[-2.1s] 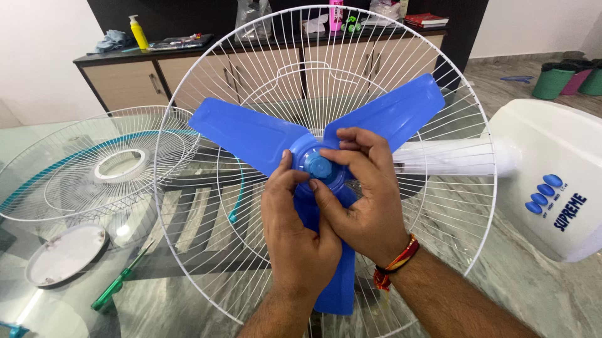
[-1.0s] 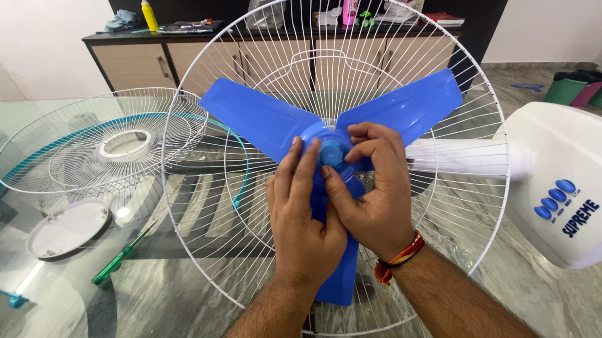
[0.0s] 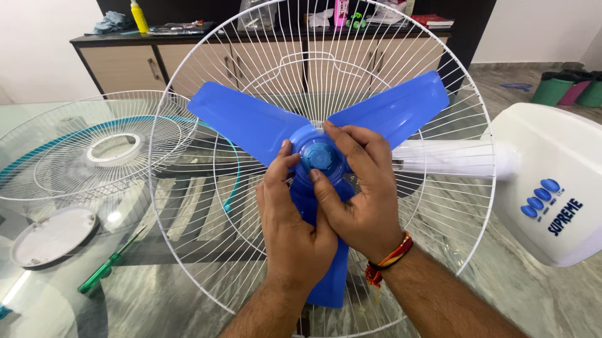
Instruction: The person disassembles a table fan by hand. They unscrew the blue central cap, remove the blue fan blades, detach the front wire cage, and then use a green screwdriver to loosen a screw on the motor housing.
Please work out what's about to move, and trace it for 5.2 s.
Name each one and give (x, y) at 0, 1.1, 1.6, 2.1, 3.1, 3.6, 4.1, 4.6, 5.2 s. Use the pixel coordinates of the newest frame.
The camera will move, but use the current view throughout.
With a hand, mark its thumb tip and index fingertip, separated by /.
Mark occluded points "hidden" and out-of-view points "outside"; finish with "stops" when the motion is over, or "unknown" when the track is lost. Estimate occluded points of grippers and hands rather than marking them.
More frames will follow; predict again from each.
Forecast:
left hand: (322, 193)/(293, 155) (320, 191)/(284, 150) (320, 192)/(289, 152) (319, 188)/(294, 158) (318, 192)/(279, 151) (318, 191)/(290, 154) (318, 192)/(299, 158) (316, 193)/(292, 155) (316, 193)/(290, 146)
right hand: (316, 174)/(327, 126) (315, 172)/(330, 169) (316, 173)/(332, 156) (313, 176)/(320, 146) (311, 174)/(334, 150) (312, 175)/(332, 170) (311, 177)/(314, 142) (313, 175)/(327, 149) (311, 174)/(321, 146)

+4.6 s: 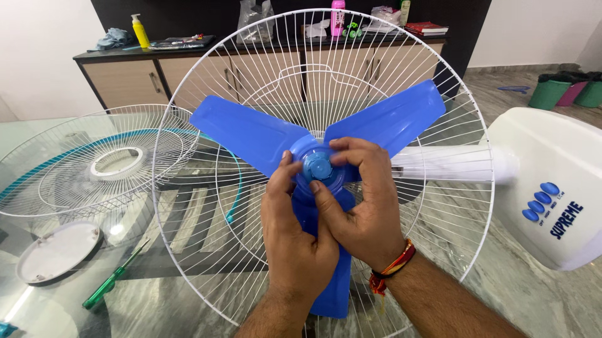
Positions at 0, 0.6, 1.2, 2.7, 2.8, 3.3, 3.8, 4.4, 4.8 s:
left hand: (321, 203)/(296, 165) (321, 203)/(294, 157) (323, 203)/(306, 160) (322, 201)/(304, 173) (321, 201)/(303, 172) (323, 202)/(308, 159) (321, 203)/(302, 162) (324, 203)/(307, 159) (322, 199)/(303, 169)
right hand: (317, 186)/(331, 159) (315, 184)/(325, 156) (316, 184)/(327, 157) (316, 183)/(321, 155) (316, 185)/(320, 150) (315, 184)/(327, 154) (318, 185)/(337, 162) (317, 184)/(330, 162) (318, 184)/(323, 153)

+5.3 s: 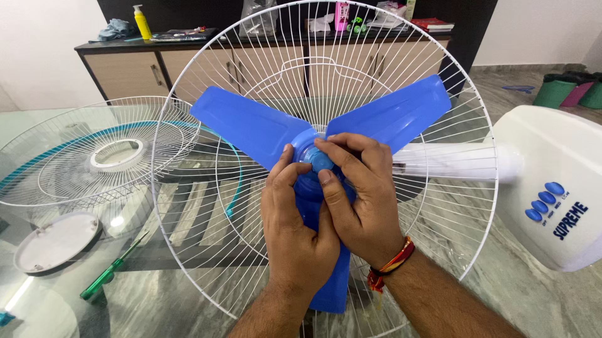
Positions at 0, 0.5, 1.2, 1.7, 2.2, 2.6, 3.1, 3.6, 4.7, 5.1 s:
left hand: (323, 196)/(304, 162) (324, 199)/(291, 159) (323, 200)/(288, 157) (324, 201)/(292, 158) (323, 200)/(308, 152) (320, 199)/(302, 167) (321, 199)/(295, 160) (322, 199)/(295, 159) (320, 200)/(301, 159) (322, 198)/(301, 167)
right hand: (321, 173)/(317, 146) (316, 178)/(331, 138) (314, 181)/(329, 137) (319, 178)/(332, 141) (319, 178)/(333, 154) (314, 180)/(316, 150) (314, 180)/(330, 138) (316, 178)/(332, 155) (318, 182)/(327, 152) (317, 180)/(334, 129)

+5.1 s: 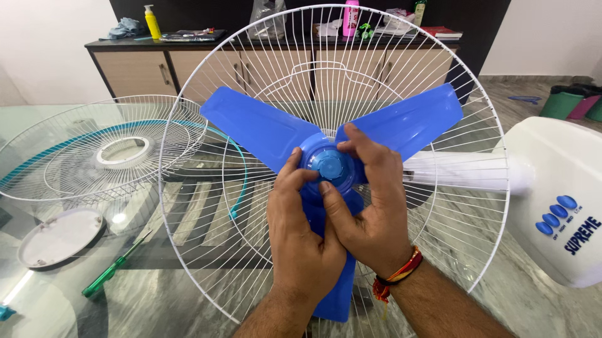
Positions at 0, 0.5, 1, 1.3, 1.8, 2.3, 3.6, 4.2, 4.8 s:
left hand: (331, 203)/(311, 171) (332, 202)/(296, 160) (333, 205)/(310, 152) (330, 202)/(310, 171) (331, 204)/(313, 155) (331, 202)/(309, 156) stops
right hand: (327, 185)/(346, 133) (326, 187)/(345, 160) (327, 185)/(353, 127) (325, 184)/(344, 171) (325, 184)/(342, 157) (322, 185)/(329, 149) (322, 185)/(327, 152) stops

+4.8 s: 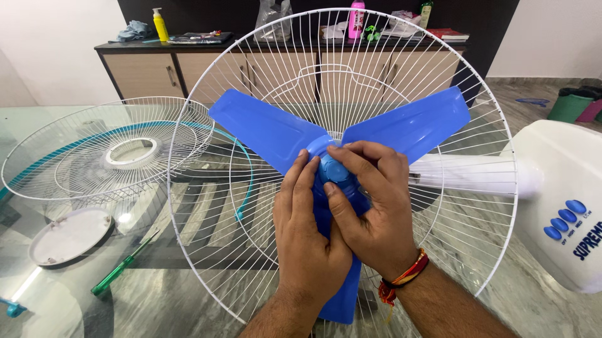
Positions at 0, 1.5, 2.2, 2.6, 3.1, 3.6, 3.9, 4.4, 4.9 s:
right hand: (329, 189)/(332, 155) (326, 190)/(344, 164) (325, 191)/(337, 158) (328, 191)/(348, 143) (328, 188)/(345, 161) (330, 186)/(343, 159) (327, 187)/(338, 158) stops

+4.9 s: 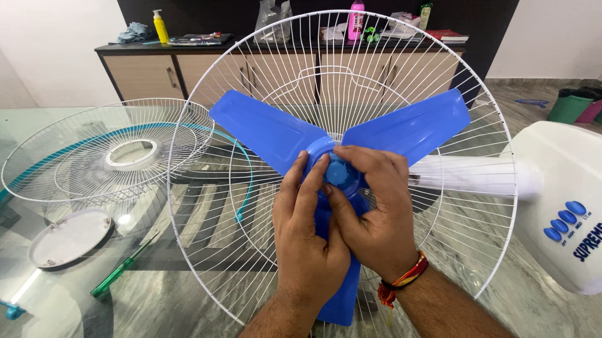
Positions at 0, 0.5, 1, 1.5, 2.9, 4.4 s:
right hand: (327, 188)/(336, 154) (328, 188)/(338, 159) (333, 188)/(350, 154) stops

